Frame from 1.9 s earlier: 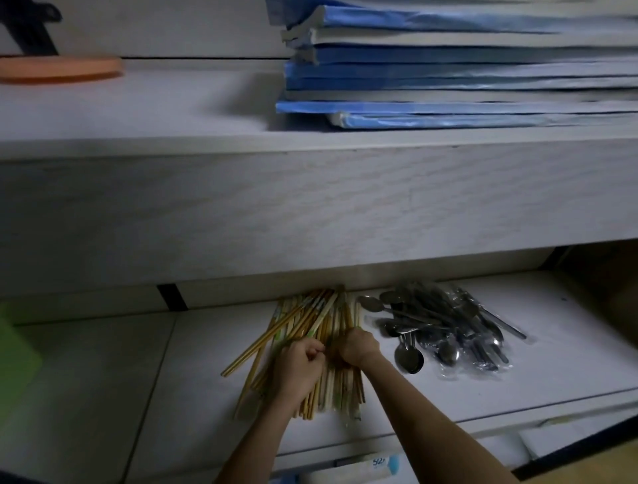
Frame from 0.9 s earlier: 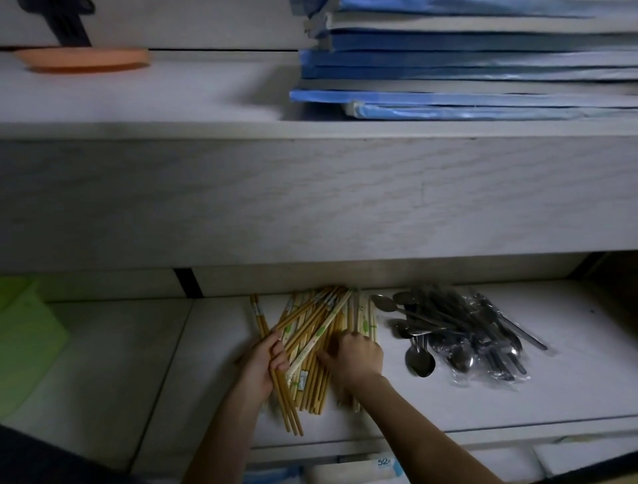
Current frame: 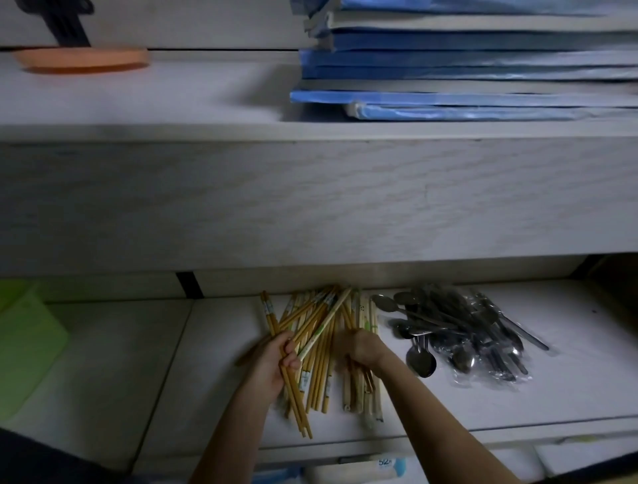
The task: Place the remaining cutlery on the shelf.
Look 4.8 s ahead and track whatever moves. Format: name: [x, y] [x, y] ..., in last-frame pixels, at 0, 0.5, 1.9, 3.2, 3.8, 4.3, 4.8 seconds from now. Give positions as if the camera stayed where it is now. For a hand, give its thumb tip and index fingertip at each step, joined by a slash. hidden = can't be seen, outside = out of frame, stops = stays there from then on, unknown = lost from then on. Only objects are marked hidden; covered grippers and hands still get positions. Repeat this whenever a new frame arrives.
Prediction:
bunch of brown wooden chopsticks: [286, 367] [318, 363] [294, 370] [260, 372] [254, 378] [255, 379] [296, 374]
left hand: [292, 332]/[294, 338] [322, 325]/[336, 331] [300, 333]/[307, 338] [267, 336]/[268, 345] [260, 344]/[262, 348] [261, 345]/[262, 348] [304, 344]/[315, 345]
right hand: [337, 339]/[337, 356] [337, 355]/[331, 355] [340, 338]/[359, 348] [305, 345]/[335, 331] [320, 335]/[334, 339] [322, 338]/[331, 356] [318, 351]/[317, 367]

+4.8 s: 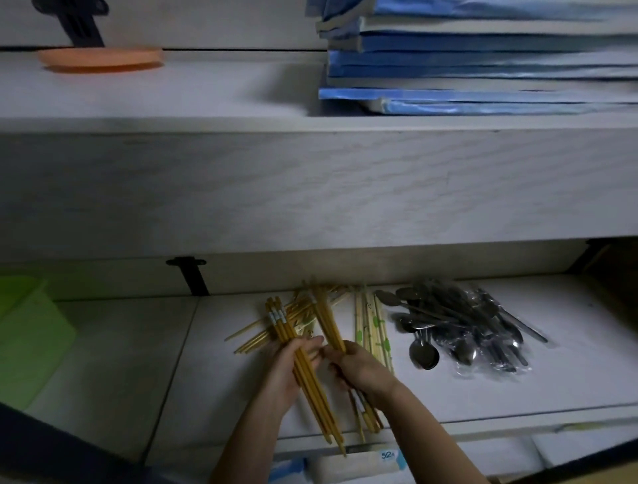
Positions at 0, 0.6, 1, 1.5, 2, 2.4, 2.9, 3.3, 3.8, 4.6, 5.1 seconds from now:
bunch of brown wooden chopsticks: [303, 367] [282, 367] [278, 365] [286, 365] [293, 353] [283, 342] [282, 345] [275, 350] [263, 364] [306, 381] [296, 360]
left hand: [311, 338]/[322, 339] [290, 326]/[307, 330] [286, 329]/[299, 328] [293, 325]/[301, 326] [294, 320]/[304, 324] [286, 318]/[296, 317] [288, 319]/[295, 320] [269, 323]/[275, 325] [268, 328]/[273, 333] [324, 342]/[334, 345] [302, 322]/[306, 328]
right hand: [325, 344]/[324, 359] [286, 352]/[293, 340] [280, 346]/[271, 359] [289, 347]/[283, 361] [297, 335]/[299, 340] [313, 366]/[319, 360] [318, 358]/[326, 365] [373, 348]/[380, 365] [455, 315]/[458, 329] [323, 304]/[333, 307] [309, 345]/[321, 347]

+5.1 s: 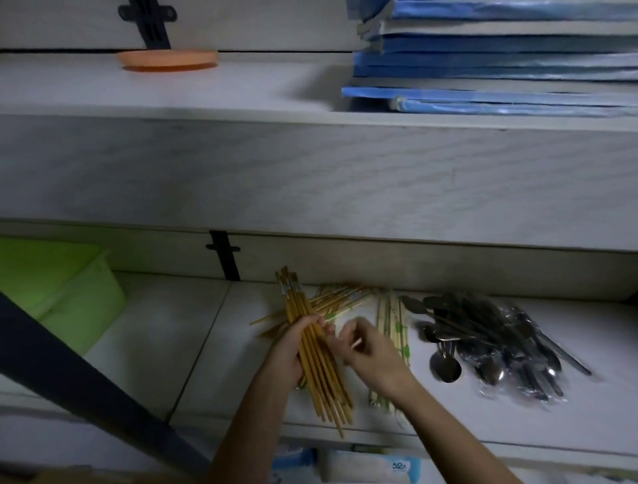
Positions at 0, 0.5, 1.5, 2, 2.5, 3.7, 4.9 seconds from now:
bunch of brown wooden chopsticks: [313, 351] [313, 336] [305, 358] [325, 374] [246, 363] [222, 364] [270, 351]
left hand: [322, 316]/[326, 321] [314, 307]/[324, 308] [318, 325]/[321, 334] [342, 348]/[348, 347] [259, 321]/[248, 330] [233, 329]/[224, 336] [274, 313]/[289, 317]
right hand: [325, 336]/[337, 341] [353, 358]/[339, 374] [415, 288]/[413, 306] [336, 290]/[343, 306] [331, 313]/[324, 314] [318, 285]/[311, 272] [282, 329]/[283, 340]

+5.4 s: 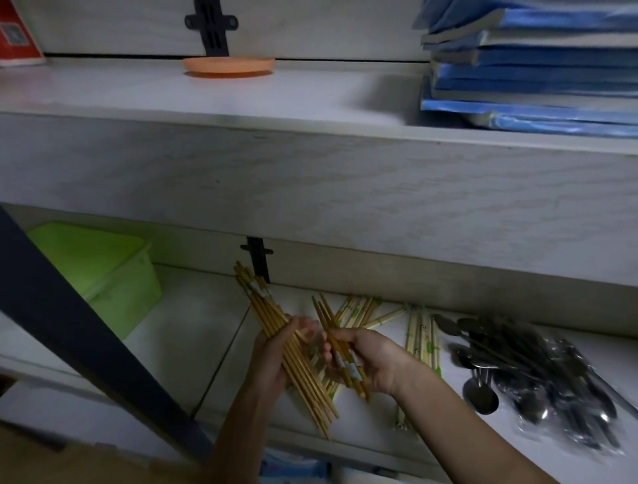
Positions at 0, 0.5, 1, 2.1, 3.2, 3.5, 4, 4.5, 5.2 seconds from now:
bunch of brown wooden chopsticks: [286, 349] [292, 375] [298, 388] [253, 380] [290, 366] [274, 360] [275, 363] [278, 367] [306, 365]
left hand: [301, 320]/[311, 324] [312, 332]/[313, 343] [329, 351]/[338, 356] [270, 346]/[263, 352] [307, 333]/[316, 339] [291, 332]/[294, 335] [292, 336]/[295, 338] [296, 337]/[298, 339] [324, 336]/[329, 339]
right hand: [324, 332]/[322, 339] [334, 350]/[343, 350] [322, 337]/[323, 325] [315, 327]/[326, 339] [302, 344]/[307, 349] [353, 347]/[351, 337] [338, 357]/[351, 353] [341, 360]/[351, 352] [467, 286]/[459, 299]

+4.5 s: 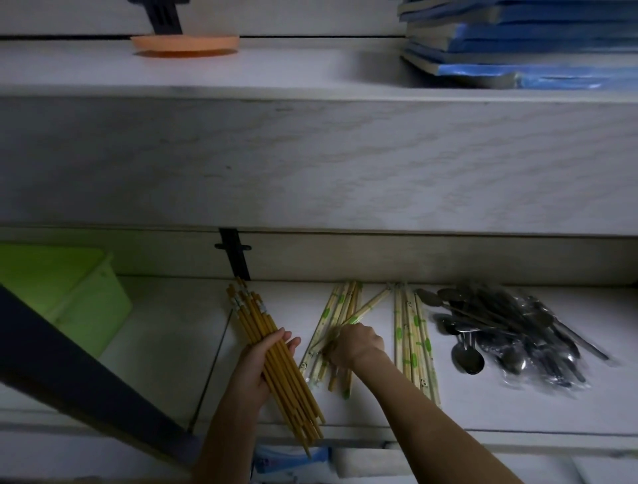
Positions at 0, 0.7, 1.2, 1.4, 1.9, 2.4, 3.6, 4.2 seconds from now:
bunch of brown wooden chopsticks: [275, 364] [304, 357] [339, 351] [344, 351] [366, 315] [376, 324] [383, 350] [407, 346]
left hand: [289, 331]/[292, 332] [319, 325]/[324, 327] [357, 322]/[366, 321] [360, 316]/[369, 313] [381, 304]/[382, 301] [399, 338]/[387, 299] [405, 361]/[401, 355] [411, 369]/[407, 359]
right hand: [336, 346]/[344, 337] [454, 258]/[448, 271] [349, 268]/[345, 290] [338, 272]/[350, 301] [334, 271]/[337, 264] [355, 302]/[368, 296] [345, 306]/[330, 274] [452, 367]/[428, 323]

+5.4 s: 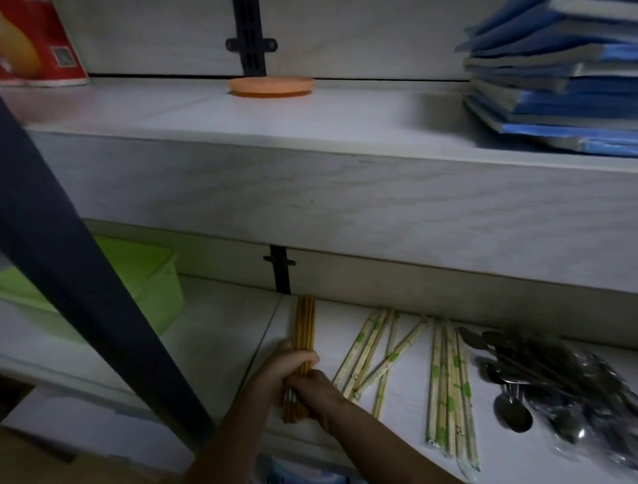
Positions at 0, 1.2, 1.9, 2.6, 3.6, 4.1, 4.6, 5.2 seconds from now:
bunch of wrapped disposable chopsticks: [451, 391] [451, 391] [451, 391] [451, 391] [451, 382] [417, 379] [406, 374] [427, 354]
left hand: [318, 360]/[311, 354] [313, 352]/[288, 326] [296, 368]/[289, 362] [297, 368]/[285, 336] [394, 356]/[369, 333] [402, 368]/[409, 368] [397, 362]/[396, 367] [419, 327]/[405, 299]
right hand: [284, 377]/[281, 377] [282, 387]/[297, 392] [303, 383]/[310, 377] [303, 370]/[313, 356] [446, 388]/[449, 371] [415, 364]/[421, 363] [387, 350]/[398, 362] [400, 346]/[403, 331]

